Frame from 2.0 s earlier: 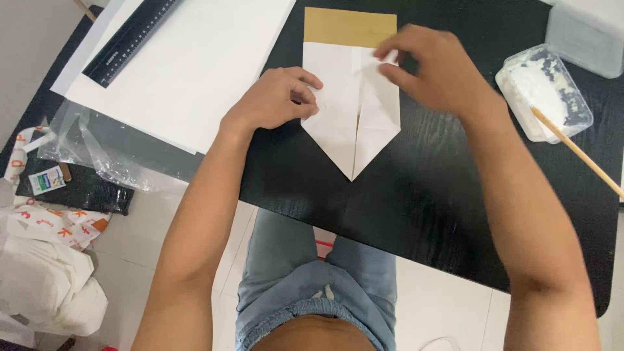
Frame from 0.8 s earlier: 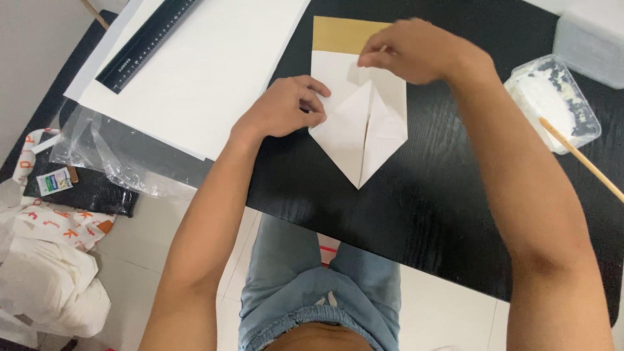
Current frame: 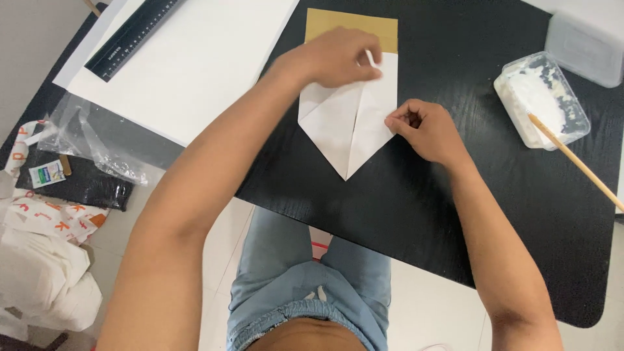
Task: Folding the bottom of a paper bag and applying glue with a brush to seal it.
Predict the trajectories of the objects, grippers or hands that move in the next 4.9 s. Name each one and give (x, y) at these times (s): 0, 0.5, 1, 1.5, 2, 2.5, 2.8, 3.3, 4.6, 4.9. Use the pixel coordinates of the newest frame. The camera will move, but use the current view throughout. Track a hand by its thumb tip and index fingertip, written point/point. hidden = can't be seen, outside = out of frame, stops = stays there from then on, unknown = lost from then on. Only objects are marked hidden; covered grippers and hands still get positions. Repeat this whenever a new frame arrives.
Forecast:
left hand: (381, 74)/(375, 67) (377, 110)/(380, 101) (368, 89)/(366, 77) (381, 65)/(360, 68) (366, 76)/(357, 84) (366, 91)/(364, 79) (359, 87)/(366, 78) (346, 84)/(366, 86) (312, 104)/(314, 107) (310, 108)/(314, 114)

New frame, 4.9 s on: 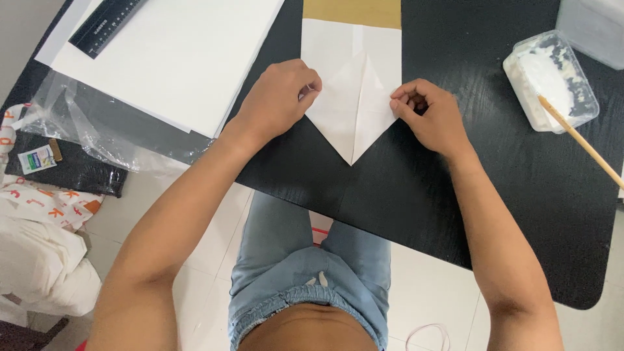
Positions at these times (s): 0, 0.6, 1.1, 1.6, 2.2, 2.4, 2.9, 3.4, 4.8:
left hand: (312, 89)/(317, 95) (330, 150)/(333, 153) (331, 155)/(344, 162) (310, 102)/(321, 95) (312, 98)/(326, 87) (312, 98)/(325, 87) (312, 97)/(325, 86) (313, 97)/(326, 86) (316, 98)/(313, 99)
right hand: (394, 102)/(392, 100) (394, 106)/(393, 100) (395, 103)/(394, 101) (396, 104)/(394, 100) (401, 111)/(396, 105) (406, 131)/(397, 114) (372, 165)/(356, 159) (369, 169)/(350, 168) (345, 71)/(356, 65)

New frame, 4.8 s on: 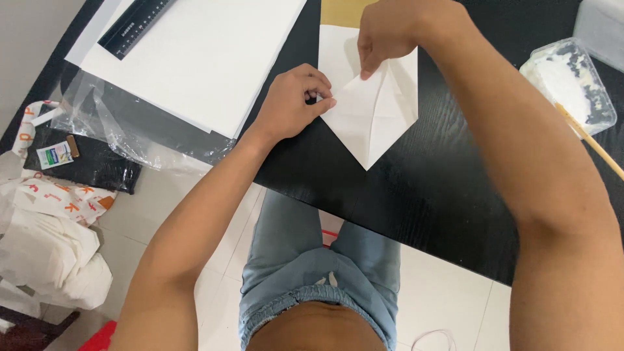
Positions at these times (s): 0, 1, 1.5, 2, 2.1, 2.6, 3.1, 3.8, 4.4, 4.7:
left hand: (334, 101)/(331, 102) (334, 99)/(335, 101) (334, 99)/(335, 99) (347, 97)/(348, 64) (381, 88)/(373, 40) (399, 102)/(400, 85) (394, 79)/(397, 70) (393, 63)/(391, 63) (343, 99)/(337, 90) (344, 91)/(340, 90)
right hand: (363, 75)/(374, 69) (415, 104)/(413, 104) (399, 92)/(399, 90) (407, 103)/(409, 105) (408, 105)/(410, 108) (406, 104)/(406, 107) (408, 105)/(410, 108) (407, 104)/(410, 108) (405, 98)/(404, 102) (397, 97)/(399, 92)

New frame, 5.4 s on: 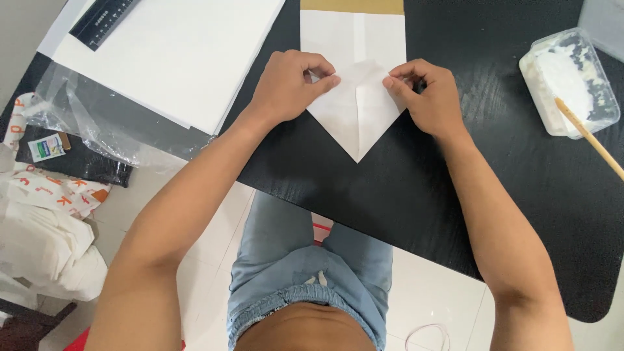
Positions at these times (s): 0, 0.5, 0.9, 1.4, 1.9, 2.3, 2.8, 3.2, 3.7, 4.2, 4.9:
left hand: (338, 77)/(335, 81) (338, 79)/(338, 80) (338, 84)/(336, 83) (345, 155)/(349, 149) (352, 154)/(354, 149) (361, 195)/(389, 126) (362, 201)/(386, 131) (355, 218)/(378, 144) (351, 227)/(366, 154) (330, 76)/(332, 49) (341, 79)/(339, 78)

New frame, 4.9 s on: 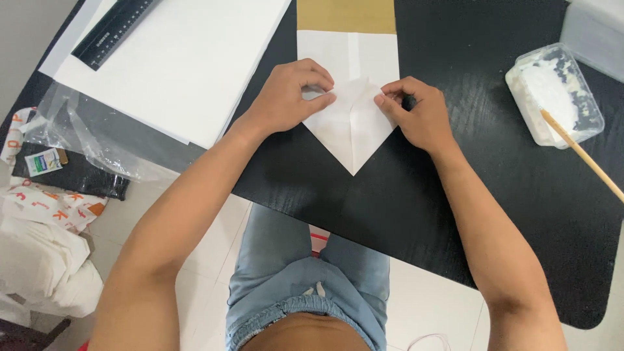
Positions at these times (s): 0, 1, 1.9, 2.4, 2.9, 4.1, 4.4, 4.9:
left hand: (335, 96)/(333, 94) (376, 96)/(377, 88) (335, 95)/(334, 94) (333, 96)/(333, 97) (363, 112)/(370, 88) (350, 101)/(355, 86) (341, 96)/(342, 95) (346, 104)/(353, 96)

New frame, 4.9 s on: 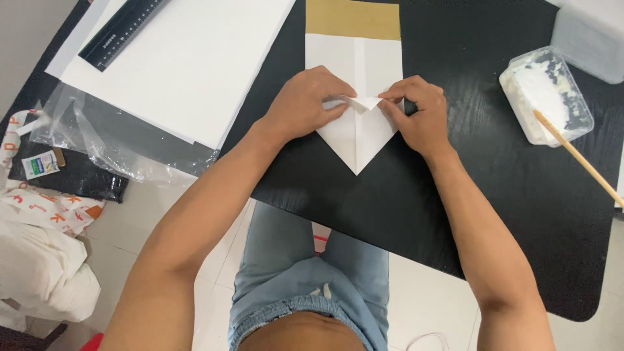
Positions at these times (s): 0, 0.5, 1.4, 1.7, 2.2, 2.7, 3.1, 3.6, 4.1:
left hand: (346, 105)/(354, 96) (359, 107)/(365, 100) (369, 111)/(376, 105) (373, 110)/(373, 98) (356, 104)/(361, 98) (335, 102)/(343, 93) (328, 97)/(336, 92) (330, 100)/(335, 93) (331, 99)/(342, 101)

